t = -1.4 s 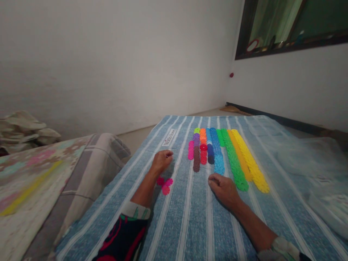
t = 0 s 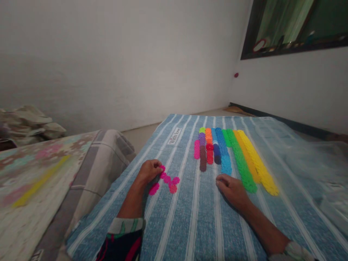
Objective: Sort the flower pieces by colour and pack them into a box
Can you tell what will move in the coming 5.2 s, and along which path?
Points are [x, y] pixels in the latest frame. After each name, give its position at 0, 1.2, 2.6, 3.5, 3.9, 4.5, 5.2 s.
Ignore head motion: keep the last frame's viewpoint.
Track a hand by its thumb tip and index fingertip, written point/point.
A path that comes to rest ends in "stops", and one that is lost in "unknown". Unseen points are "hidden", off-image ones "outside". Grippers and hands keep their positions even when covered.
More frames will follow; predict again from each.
pink flower piece: [162, 168] [196, 153] hidden hidden hidden hidden hidden
small stack of pink flower pieces: [166, 178] [166, 178] [166, 178] [168, 179] [168, 180] [170, 175] [195, 155]
left hand: [162, 170]/[162, 170] [194, 157]/[195, 157] [161, 177]/[162, 178] [164, 180]/[165, 179] [165, 183]/[165, 180] [171, 177]/[166, 175] [194, 158]/[193, 158]

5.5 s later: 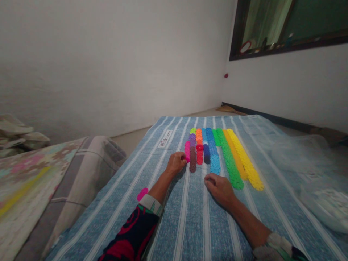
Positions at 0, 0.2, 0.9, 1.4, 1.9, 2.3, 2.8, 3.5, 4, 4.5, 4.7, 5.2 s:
small stack of pink flower pieces: hidden hidden [166, 185] [161, 187] [163, 190] [163, 190] [167, 188] [187, 161] [187, 162] [187, 162] [187, 162] hidden
left hand: [185, 161]/[186, 161] [183, 160]/[185, 159] [167, 183]/[163, 187] [162, 183]/[155, 187] [164, 194]/[159, 194] [162, 197]/[159, 196] [167, 191]/[163, 191] [185, 164]/[185, 163] [183, 164]/[183, 162] [185, 164]/[186, 163] [185, 164]/[186, 164] [167, 167]/[167, 169]

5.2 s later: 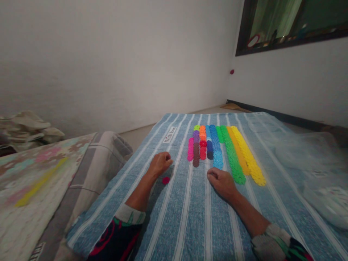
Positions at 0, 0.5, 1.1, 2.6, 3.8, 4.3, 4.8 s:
pink flower piece: [166, 181] [166, 182] [149, 184] [190, 158] hidden hidden hidden
pink flower piece: [146, 190] [146, 190] [146, 190] [146, 190] [148, 193] [157, 187] [189, 160]
left hand: [171, 161]/[171, 162] [164, 181]/[163, 182] [151, 182]/[147, 183] [189, 159]/[188, 159] [148, 193]/[145, 194] [158, 187]/[155, 188] [187, 159]/[188, 161]

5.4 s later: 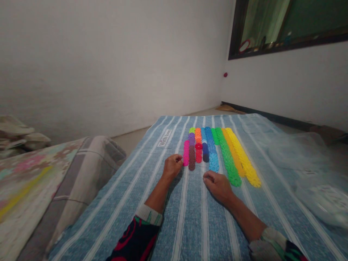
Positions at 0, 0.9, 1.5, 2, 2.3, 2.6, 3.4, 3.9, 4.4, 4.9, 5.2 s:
right hand: [205, 178]/[204, 181] [204, 175]/[200, 174] [204, 174]/[200, 173] [205, 175]/[201, 174] [211, 183]/[206, 180] [215, 189]/[209, 185] stops

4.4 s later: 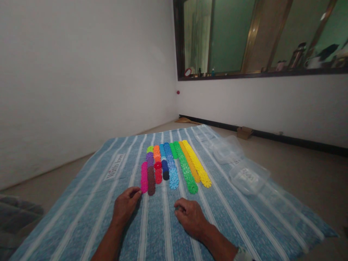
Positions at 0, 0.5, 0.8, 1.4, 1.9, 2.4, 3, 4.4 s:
left hand: [141, 191]/[141, 191] [141, 191]/[142, 192] [141, 192]/[142, 192] [141, 192]/[142, 192] [142, 191]/[142, 192] [141, 192]/[142, 191] [142, 191]/[142, 191] [141, 191]/[135, 181]
right hand: [178, 213]/[173, 211] [179, 214]/[173, 211] [179, 214]/[173, 212] [179, 214]/[173, 212] [178, 214]/[173, 212] [179, 214]/[173, 211] [179, 213]/[174, 210] [181, 209]/[183, 186]

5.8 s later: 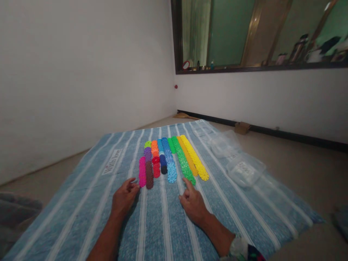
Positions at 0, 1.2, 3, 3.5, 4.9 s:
right hand: [182, 197]/[182, 179] [241, 188]/[237, 184] [257, 206]/[255, 205] [214, 186]/[211, 183] [205, 180]/[202, 175]

